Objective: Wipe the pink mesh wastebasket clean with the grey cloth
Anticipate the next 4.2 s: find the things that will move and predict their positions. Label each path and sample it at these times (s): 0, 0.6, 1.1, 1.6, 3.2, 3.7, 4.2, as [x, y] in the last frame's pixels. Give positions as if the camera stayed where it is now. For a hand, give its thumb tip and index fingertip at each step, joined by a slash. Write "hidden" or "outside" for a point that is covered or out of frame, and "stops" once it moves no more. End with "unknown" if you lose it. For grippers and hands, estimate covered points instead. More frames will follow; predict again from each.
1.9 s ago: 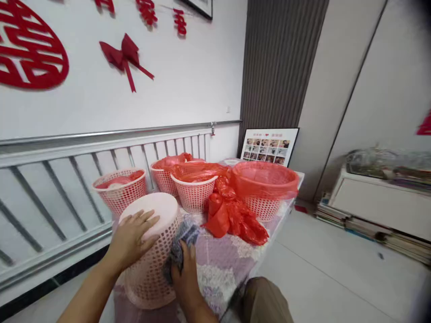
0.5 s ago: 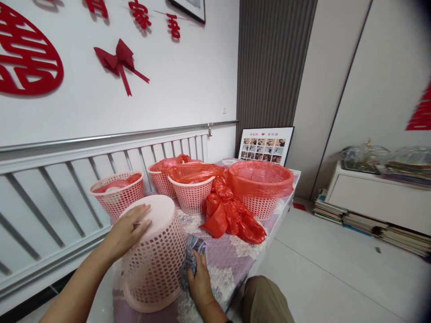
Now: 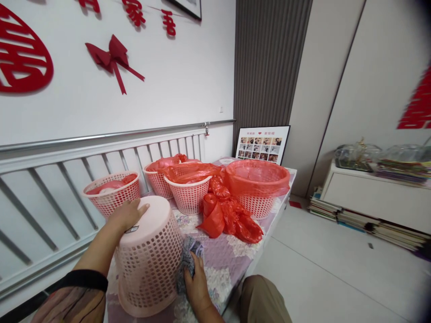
grey cloth: [189, 257] [172, 228] [187, 257] [176, 232] [159, 221] [181, 228] hidden
right hand: [187, 269]/[188, 252] [168, 245]/[173, 222] [184, 262]/[185, 244] [169, 256]/[175, 232] [153, 244]/[152, 218] [180, 220]/[176, 214] unknown

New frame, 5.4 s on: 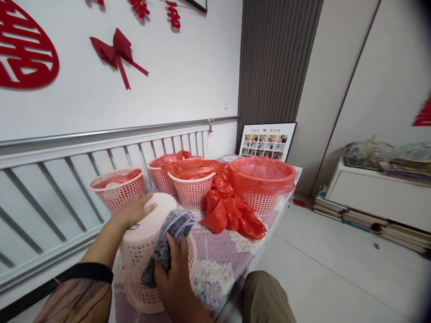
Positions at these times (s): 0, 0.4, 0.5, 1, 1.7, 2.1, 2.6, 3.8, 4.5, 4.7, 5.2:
grey cloth: [168, 239] [193, 261] [192, 258] [172, 243] [155, 232] [165, 283] [139, 249] [190, 267] [189, 240] [194, 253] [177, 222]
right hand: [163, 267]/[169, 236] [189, 273]/[191, 253] [188, 269]/[190, 251] [171, 282]/[164, 252] [149, 265]/[145, 247] [155, 300]/[156, 294] [130, 286]/[121, 274] [191, 294]/[186, 264] [187, 251]/[187, 234] [192, 259]/[192, 243] [170, 244]/[176, 219]

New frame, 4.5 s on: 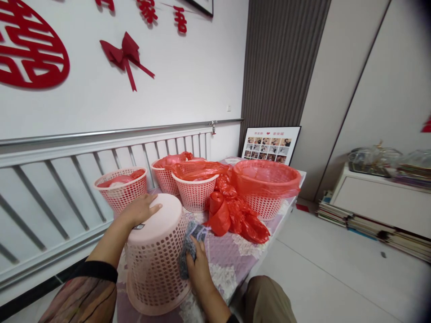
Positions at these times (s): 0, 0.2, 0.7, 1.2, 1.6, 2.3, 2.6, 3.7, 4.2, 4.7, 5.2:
pink mesh wastebasket: [158, 252] [157, 253] [154, 252] [157, 254] [155, 252] [155, 249] [159, 253] [158, 252] [158, 251] [156, 245] [150, 240]
grey cloth: [192, 242] [196, 256] [180, 224] [189, 251] [177, 240] [166, 250] [179, 277] [192, 230] [197, 271] [202, 265] [171, 220]
left hand: [161, 205]/[156, 195] [161, 205]/[156, 195] [161, 205]/[156, 196] [161, 205]/[156, 195] [161, 205]/[157, 195] [161, 205]/[157, 196] [161, 205]/[157, 195] [161, 205]/[156, 196] [161, 206]/[158, 196] [160, 207]/[160, 196] [154, 211]/[149, 202]
right hand: [190, 253]/[190, 236] [195, 262]/[194, 246] [174, 246]/[180, 221] [184, 263]/[186, 243] [170, 279]/[167, 247] [155, 288]/[153, 257] [176, 309]/[166, 287] [193, 233]/[189, 223] [195, 279]/[192, 263] [203, 272]/[202, 258] [169, 254]/[168, 223]

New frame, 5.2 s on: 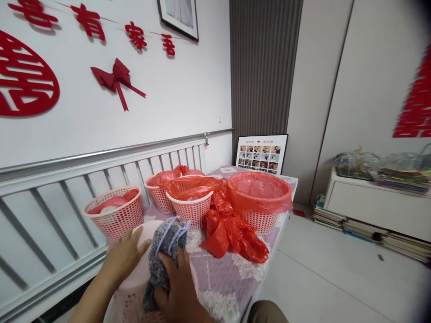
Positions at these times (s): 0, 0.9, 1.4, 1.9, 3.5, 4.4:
pink mesh wastebasket: [143, 274] [151, 272] [147, 269] [145, 270] [150, 273] [151, 271]
grey cloth: [165, 249] [194, 275] [180, 258] [181, 263] [188, 288] [193, 283]
right hand: [163, 291]/[161, 254] [191, 281]/[189, 268] [176, 284]/[179, 258] [176, 284]/[179, 261] outside/[177, 300] [191, 281]/[190, 269]

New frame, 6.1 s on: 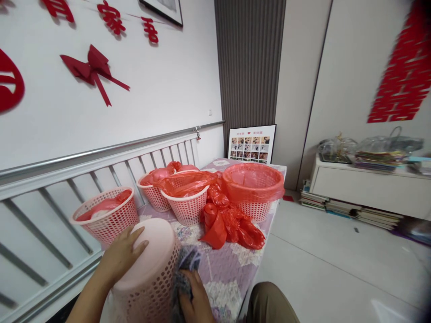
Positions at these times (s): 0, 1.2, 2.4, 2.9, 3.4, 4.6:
grey cloth: [185, 271] hidden [180, 240] hidden hidden hidden
left hand: [144, 241]/[142, 228] [145, 240]/[142, 228] [144, 240]/[142, 228] [143, 242]/[143, 227] [131, 236]/[125, 224] [145, 234]/[138, 225]

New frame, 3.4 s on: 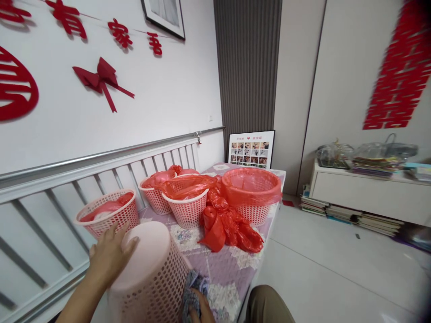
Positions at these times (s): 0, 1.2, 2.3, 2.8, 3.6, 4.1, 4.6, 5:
pink mesh wastebasket: [148, 275] [157, 270] [155, 271] [149, 272] [150, 272] [153, 272] [142, 275] [148, 275]
grey cloth: hidden hidden hidden [175, 243] [188, 259] [195, 278] [175, 249] [193, 268]
left hand: [134, 235]/[128, 223] [147, 233]/[140, 224] [147, 234]/[141, 225] [147, 234]/[141, 225] [147, 234]/[141, 224] [146, 234]/[141, 224] [146, 240]/[144, 226] [146, 241]/[144, 227]

